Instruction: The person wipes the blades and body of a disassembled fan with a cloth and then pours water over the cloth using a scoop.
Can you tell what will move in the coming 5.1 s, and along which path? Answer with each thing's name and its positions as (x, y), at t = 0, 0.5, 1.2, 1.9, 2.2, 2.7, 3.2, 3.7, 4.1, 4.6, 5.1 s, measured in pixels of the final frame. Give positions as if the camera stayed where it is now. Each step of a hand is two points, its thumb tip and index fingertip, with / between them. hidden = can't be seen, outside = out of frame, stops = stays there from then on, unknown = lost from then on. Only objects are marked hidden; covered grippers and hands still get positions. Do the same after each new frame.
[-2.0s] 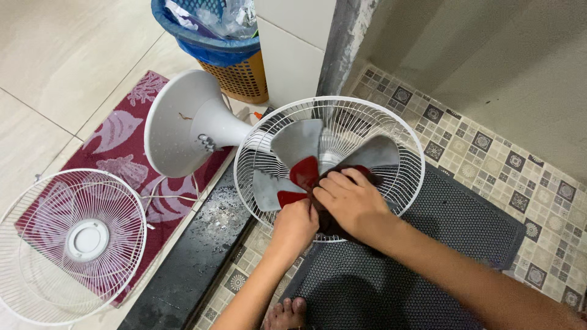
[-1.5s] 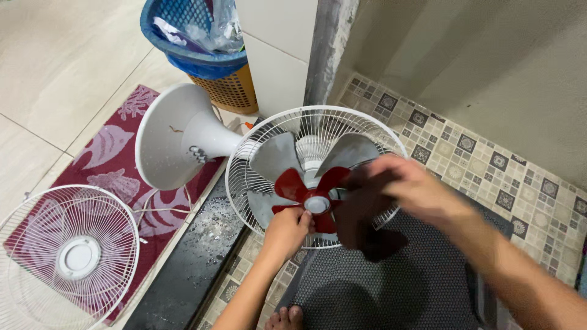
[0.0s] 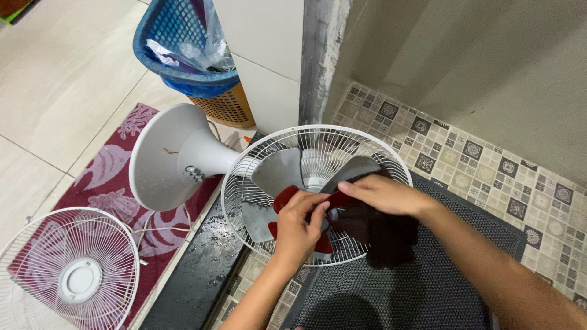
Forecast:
dark brown cloth: (383, 229) (383, 230) (386, 240) (398, 225) (378, 210) (374, 225) (380, 215) (387, 224) (407, 203) (363, 233) (349, 250)
fan with red and grey blades: (314, 207) (319, 207) (321, 214) (326, 211) (321, 209) (317, 210) (332, 218) (334, 217) (329, 218) (312, 213) (311, 208)
left hand: (326, 205)/(327, 195) (325, 205)/(326, 195) (320, 203)/(319, 196) (320, 200)/(317, 194) (319, 199)/(317, 194) (322, 202)/(321, 197) (345, 168)/(339, 159) (338, 160)/(333, 157) (333, 174)/(321, 162) (329, 220)/(318, 221) (331, 223)/(330, 216)
right hand: (341, 186)/(344, 198) (354, 183)/(345, 185) (338, 211)/(330, 175) (337, 174)/(321, 144) (350, 165)/(342, 144) (363, 180)/(363, 163) (372, 162)/(363, 155) (374, 178)/(383, 186) (423, 178)/(402, 139) (347, 204)/(343, 196) (344, 218)/(337, 208)

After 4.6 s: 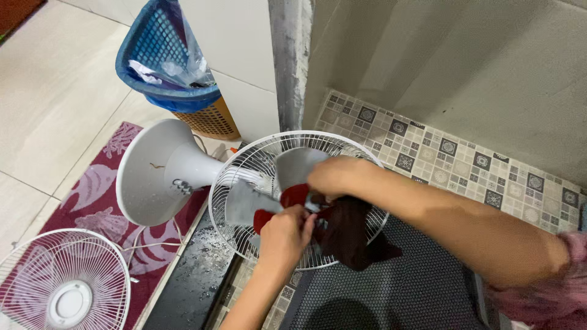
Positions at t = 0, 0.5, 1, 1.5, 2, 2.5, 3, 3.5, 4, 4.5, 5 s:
dark brown cloth: (349, 229) (338, 247) (330, 247) (348, 241) (373, 217) (364, 205) (333, 200) (351, 194) (358, 184) (351, 196) (430, 210)
fan with red and grey blades: (297, 213) (296, 208) (301, 207) (294, 205) (310, 213) stops
left hand: (314, 218)/(303, 220) (316, 221)/(315, 214) (314, 223)/(313, 221) (311, 213)/(310, 206) (314, 192)/(307, 190) (309, 191)/(300, 192) (305, 190)/(297, 193) (306, 193)/(297, 196) (311, 196)/(300, 197) (312, 197)/(303, 197) (313, 198)/(306, 184)
right hand: (331, 201)/(328, 195) (331, 216)/(324, 207) (325, 218)/(321, 211) (357, 203)/(354, 197) (333, 161)/(329, 151) (359, 168)/(350, 166) (329, 185)/(326, 183) (350, 171)/(350, 158) (357, 154)/(356, 134) (352, 172)/(357, 160) (443, 190)/(440, 183)

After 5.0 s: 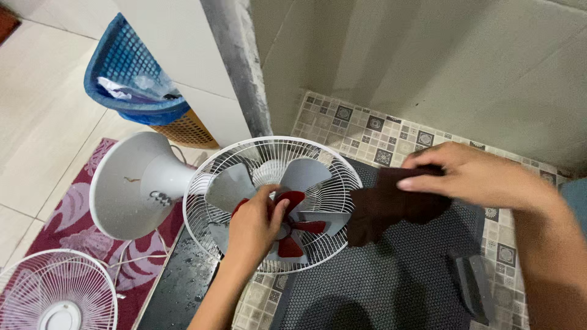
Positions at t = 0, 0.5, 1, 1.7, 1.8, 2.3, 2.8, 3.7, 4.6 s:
dark brown cloth: (396, 202) (500, 178) (485, 138) (426, 114) (494, 173) (439, 181) (469, 175) (422, 164) (260, 191)
fan with red and grey blades: (279, 218) (270, 209) (270, 209) (270, 209) (270, 209) (270, 209) (270, 209) (279, 215) (266, 211)
left hand: (286, 202)/(278, 189) (439, 180)/(425, 176) (483, 159)/(489, 148) (452, 89)/(510, 121) (465, 95)/(511, 132) (468, 122)/(457, 109) (409, 127)/(390, 113) (216, 182)/(209, 176) (247, 207)/(248, 196)
right hand: (405, 182)/(404, 176) (543, 112)/(552, 100) (441, 165)/(455, 140) (583, 122)/(549, 92) outside (464, 199)/(472, 192) (535, 136)/(528, 151) (420, 134)/(432, 111) (273, 207)/(255, 198)

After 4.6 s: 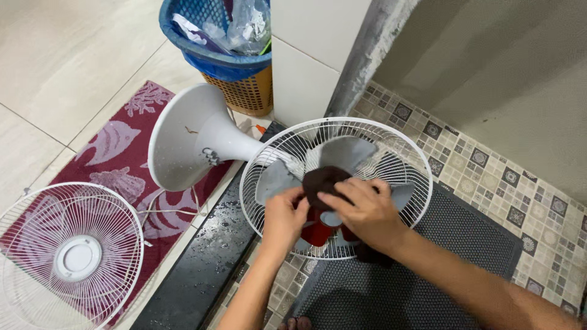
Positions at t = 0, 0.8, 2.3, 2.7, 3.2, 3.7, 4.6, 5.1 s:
dark brown cloth: (330, 187) (370, 214) (377, 208) (376, 213) (367, 224) (368, 229) (378, 225) (375, 201)
left hand: (307, 199)/(308, 187) (319, 202)/(315, 199) (319, 202)/(316, 197) (326, 201)/(310, 196) (321, 211)/(314, 185) (329, 206)/(309, 172) (331, 201)/(321, 199) (334, 203)/(325, 198)
right hand: (339, 206)/(325, 193) (355, 170)/(345, 152) (370, 168)/(351, 159) (340, 204)/(331, 192) (324, 205)/(334, 190) (343, 194)/(332, 176) (338, 181)/(338, 185) (358, 151)/(357, 167)

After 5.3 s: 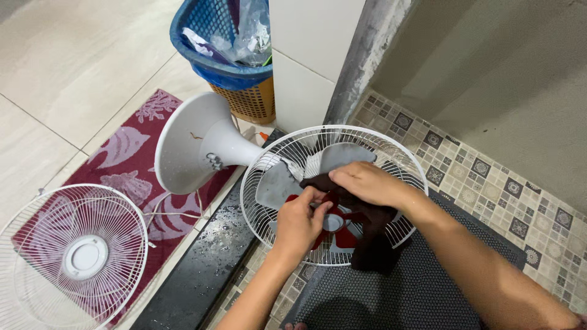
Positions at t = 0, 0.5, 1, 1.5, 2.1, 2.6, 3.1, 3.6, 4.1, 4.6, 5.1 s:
dark brown cloth: (369, 222) (373, 222) (380, 219) (364, 200) (392, 187) (380, 226) (364, 205) (363, 208) (368, 205) (390, 195) (372, 221)
left hand: (331, 204)/(321, 197) (334, 205)/(322, 201) (332, 207)/(321, 200) (332, 206)/(323, 200) (309, 189)/(302, 191) (304, 171)/(298, 170) (309, 166)/(306, 162) (300, 163)/(297, 164) (297, 165)/(292, 166) (296, 162)/(293, 164) (300, 165)/(296, 167)
right hand: (332, 177)/(336, 186) (336, 179)/(335, 183) (337, 163)/(325, 147) (348, 162)/(344, 146) (410, 133)/(398, 117) (314, 168)/(307, 147) (343, 157)/(347, 149) (323, 177)/(333, 167) (325, 174)/(336, 162) (387, 154)/(380, 129) (340, 187)/(345, 177)

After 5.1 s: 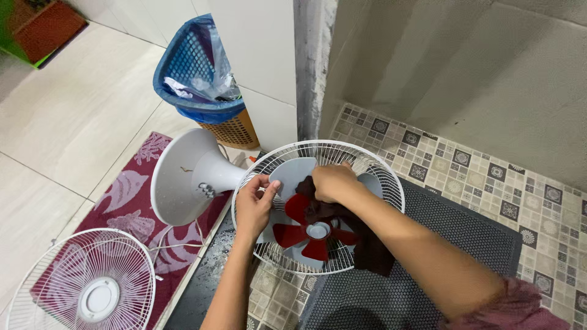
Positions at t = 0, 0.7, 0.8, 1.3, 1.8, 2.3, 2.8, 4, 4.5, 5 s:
dark brown cloth: (356, 227) (350, 219) (352, 213) (361, 229) (366, 211) (345, 224) (379, 225) (370, 242) (421, 230) (376, 206)
fan with red and grey blades: (317, 224) (312, 226) (315, 226) (315, 226) (304, 229) (309, 221) (302, 224) (305, 229) (305, 228) (309, 232)
left hand: (278, 184)/(275, 186) (288, 179)/(286, 179) (288, 179)/(285, 180) (291, 179)/(288, 176) (302, 179)/(295, 175) (315, 213)/(314, 205) (325, 229)/(334, 220) (327, 231)/(333, 225) (323, 227)/(326, 218) (290, 212)/(291, 212)
right hand: (321, 199)/(325, 189) (325, 169)/(324, 162) (337, 165)/(336, 158) (326, 181)/(321, 152) (365, 181)/(363, 170) (332, 192)/(326, 173) (383, 193)/(384, 193) (347, 227)/(347, 221) (409, 215)/(416, 212) (367, 186)/(359, 179)

